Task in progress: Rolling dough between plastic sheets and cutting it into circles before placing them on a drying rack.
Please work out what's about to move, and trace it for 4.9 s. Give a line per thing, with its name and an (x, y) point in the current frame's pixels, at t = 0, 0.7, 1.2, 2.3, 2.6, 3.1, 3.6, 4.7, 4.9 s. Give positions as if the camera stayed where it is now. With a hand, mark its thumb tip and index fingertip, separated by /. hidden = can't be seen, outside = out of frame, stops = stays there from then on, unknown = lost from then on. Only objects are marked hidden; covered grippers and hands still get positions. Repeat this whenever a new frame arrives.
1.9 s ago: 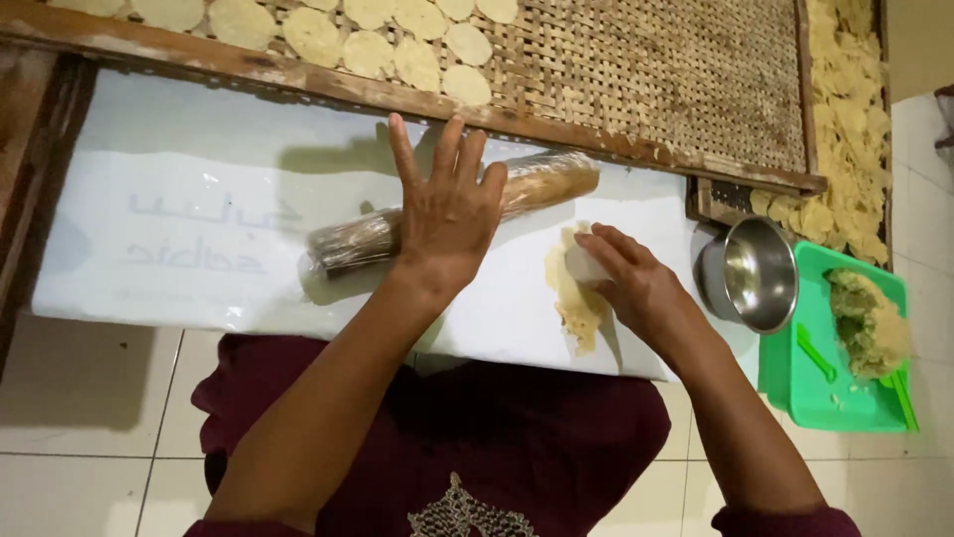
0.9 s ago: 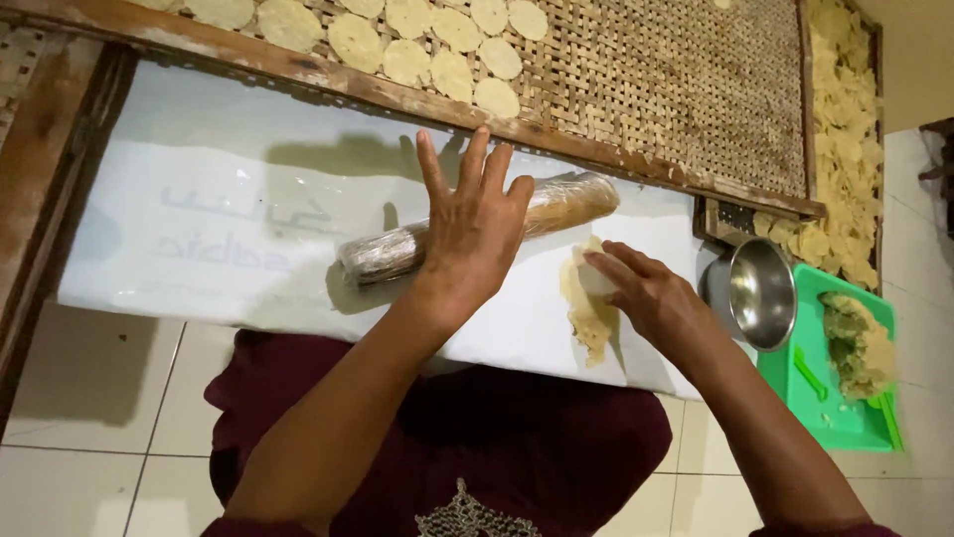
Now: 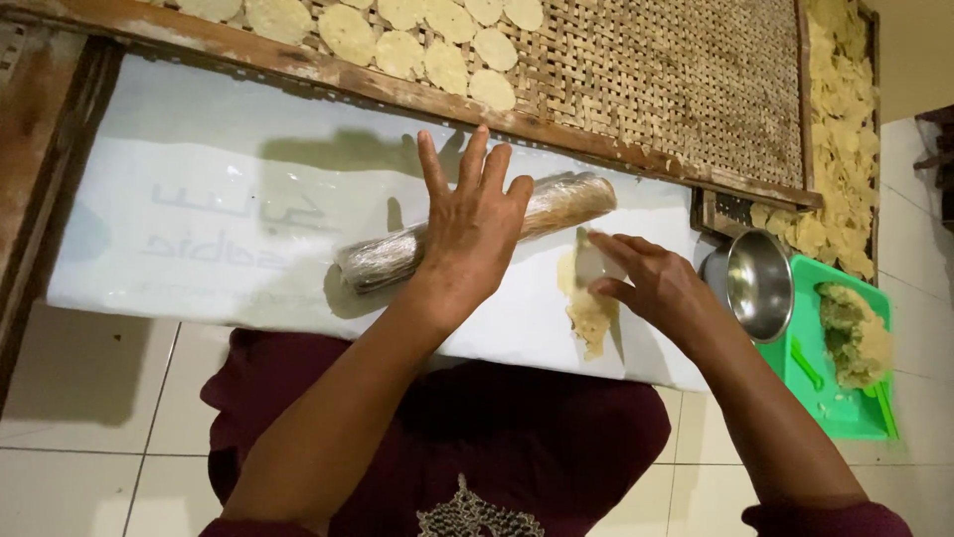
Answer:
small translucent plastic cup: (595, 264) (616, 248) (660, 299) stops
thin round dough circle: hidden hidden (599, 277) (606, 271) (605, 270) (649, 252) (623, 173) (550, 66) (549, 65)
left hand: (506, 209)/(518, 187) (524, 240)/(542, 226) (530, 216)/(535, 205) (514, 228)/(535, 210) (515, 228)/(537, 207) (523, 228)/(539, 211) (531, 227)/(544, 212) (519, 244)/(545, 212) (517, 244)/(548, 210)
right hand: (597, 292)/(593, 239) (634, 279)/(634, 231) (637, 298)/(634, 279) (630, 272)/(618, 262) (625, 272)/(616, 262) (664, 254)/(660, 238) (657, 169)/(646, 155) (576, 59)/(557, 45) (581, 41)/(548, 20)

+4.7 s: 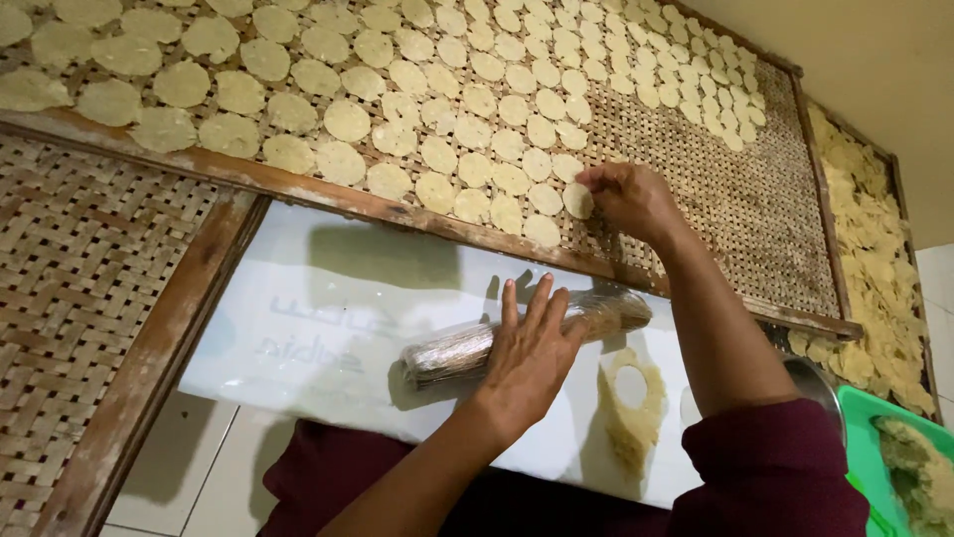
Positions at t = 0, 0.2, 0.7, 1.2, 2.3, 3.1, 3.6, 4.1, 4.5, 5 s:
flattened piece of yellow dough: (632, 413) (632, 413) (632, 413) (632, 413) (635, 413) (640, 432) (652, 440) (657, 439) (681, 451) (681, 451)
left hand: (555, 355)/(578, 327) (554, 355)/(580, 325) (561, 340)/(580, 323) (568, 353)/(590, 325) (567, 354)/(588, 323) (567, 354)/(586, 322) (567, 355)/(587, 323) (568, 356)/(587, 324) (566, 357)/(587, 325) (543, 368)/(558, 324)
right hand: (600, 200)/(583, 190) (604, 188)/(576, 172) (698, 256)/(670, 220) (744, 414)/(735, 385) (659, 388)/(655, 381) (675, 429)/(669, 424) (649, 410)/(620, 390) (677, 429)/(671, 424) (704, 435)/(689, 408) (745, 413)/(741, 388)

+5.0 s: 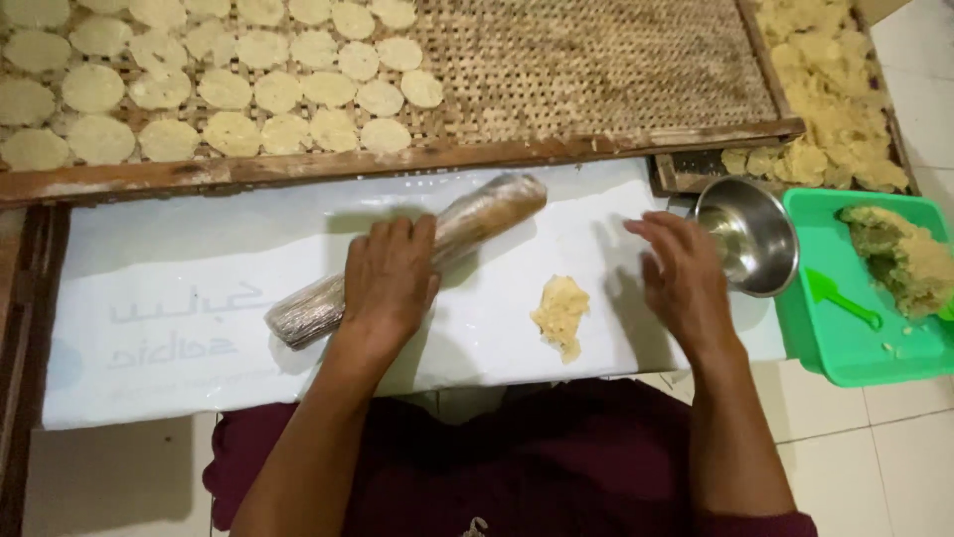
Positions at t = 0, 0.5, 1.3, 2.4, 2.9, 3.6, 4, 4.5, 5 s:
plastic-wrapped wooden rolling pin: (408, 260) (521, 292) (518, 264) (529, 262) (533, 234) (531, 271) (535, 287) (549, 241) (497, 221)
small translucent plastic cup: (651, 260) (651, 260) (651, 260) (651, 260) (651, 260) (651, 260) (651, 260) (675, 209) (666, 212)
left hand: (432, 278)/(429, 229) (556, 320)/(558, 272) (549, 244)/(541, 192) (551, 281)/(541, 220) (553, 200)/(547, 137) (555, 288)/(535, 228) (558, 320)/(552, 259) (557, 229)/(550, 199) (492, 252)/(494, 196)
right hand: (647, 254)/(629, 228) (586, 350)/(590, 296) (603, 253)/(587, 211) (589, 295)/(596, 228) (595, 195)/(603, 147) (618, 272)/(627, 226) (618, 307)/(645, 256) (682, 218)/(688, 174) (682, 232)/(665, 197)

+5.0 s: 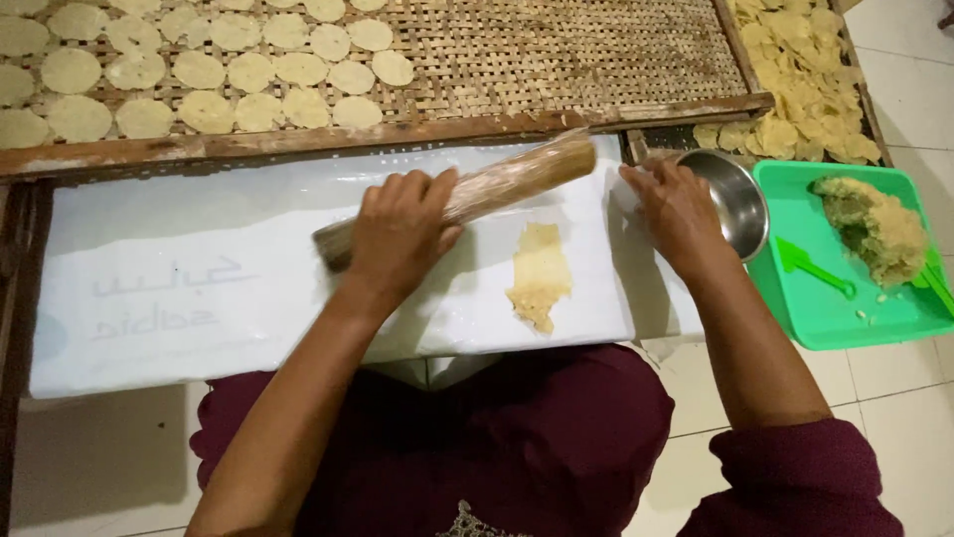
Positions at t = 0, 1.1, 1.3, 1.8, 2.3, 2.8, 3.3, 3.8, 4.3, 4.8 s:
plastic-wrapped wooden rolling pin: (455, 201) (397, 220) (395, 219) (398, 216) (398, 217) (403, 218) stops
small translucent plastic cup: (628, 194) (526, 258) (515, 256) (518, 257) (516, 258) (519, 254) (513, 251) (581, 225) stops
flattened piece of yellow dough: (538, 276) (538, 276) (538, 276) (538, 276) (538, 276) (538, 276) (538, 276) (538, 276) (540, 285) (537, 297)
left hand: (451, 233)/(451, 176) (417, 228)/(397, 179) (415, 230)/(398, 182) (411, 233)/(402, 185) (409, 235)/(404, 187) (412, 236)/(409, 189) (409, 240)/(411, 192) stops
right hand: (641, 211)/(624, 177) (550, 287)/(524, 240) (542, 282)/(518, 240) (544, 278)/(524, 231) (540, 286)/(521, 225) (546, 276)/(528, 232) (537, 274)/(528, 230) (598, 244)/(588, 201) (570, 250)/(559, 233) (582, 311)/(576, 308)

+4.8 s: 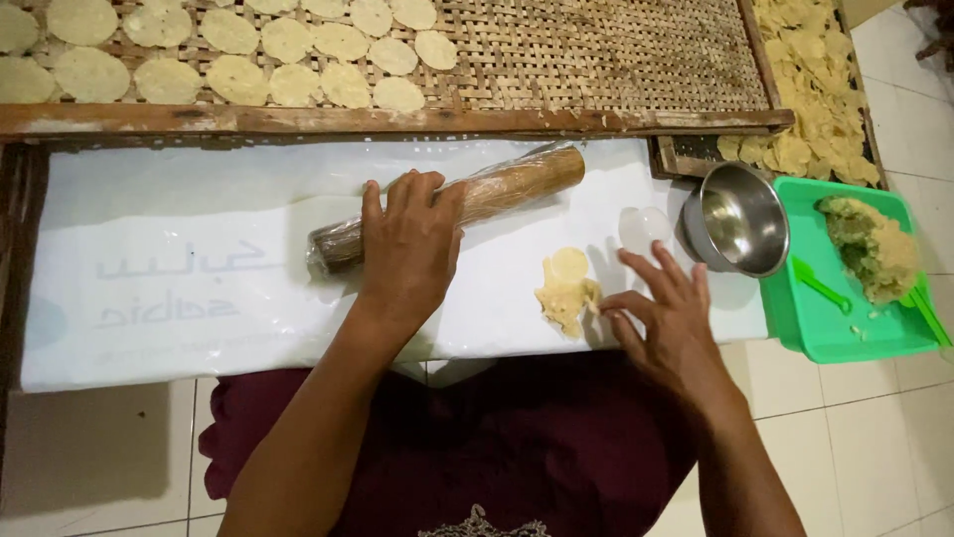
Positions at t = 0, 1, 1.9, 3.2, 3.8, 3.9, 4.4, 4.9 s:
flattened piece of yellow dough: (568, 301) (562, 291) (521, 263) (523, 274) stops
thin round dough circle: (568, 265) hidden hidden (606, 238) (484, 129) (466, 119) (452, 98) (450, 93)
right hand: (613, 319)/(606, 315) (586, 305)/(581, 283) (554, 267)/(529, 246) (629, 240)/(623, 220) (509, 102)/(494, 83) (494, 99)/(475, 75) (479, 79)/(449, 60) (486, 82)/(452, 70)

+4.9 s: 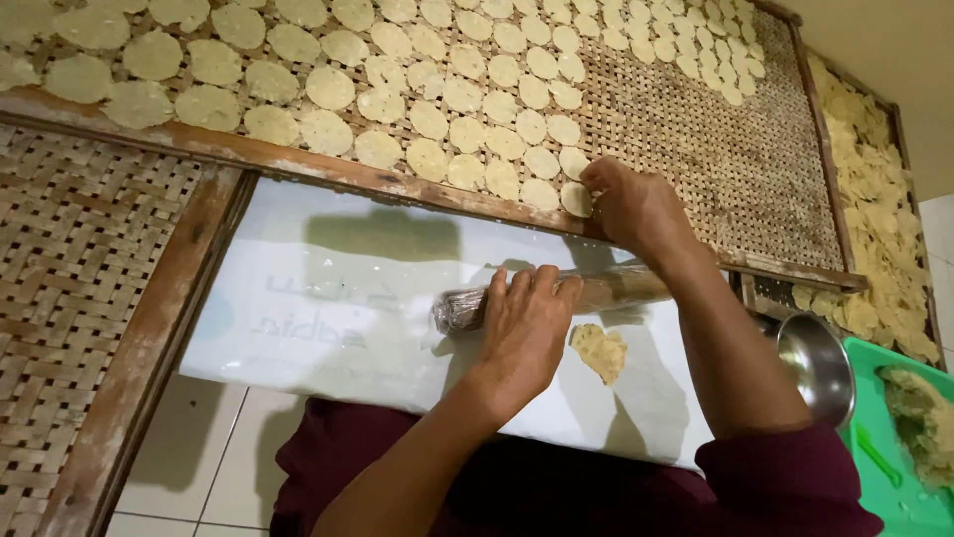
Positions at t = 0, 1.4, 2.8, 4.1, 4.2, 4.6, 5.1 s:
plastic-wrapped wooden rolling pin: (555, 295) (601, 339) (600, 374) (607, 384) (608, 385) (582, 362) (581, 356)
thin round dough circle: (577, 198) (595, 208) stops
left hand: (551, 319)/(573, 287) (603, 304)/(615, 255) (596, 370)/(582, 319) (603, 411)/(616, 360) (599, 415)/(617, 370) (550, 382)/(566, 347) (550, 389)/(567, 340)
right hand: (612, 198)/(586, 183) (655, 334)/(644, 301) (666, 376)/(677, 337) (643, 414)/(683, 365) (640, 424)/(681, 378) (645, 396)/(646, 351) (645, 395)/(648, 337)

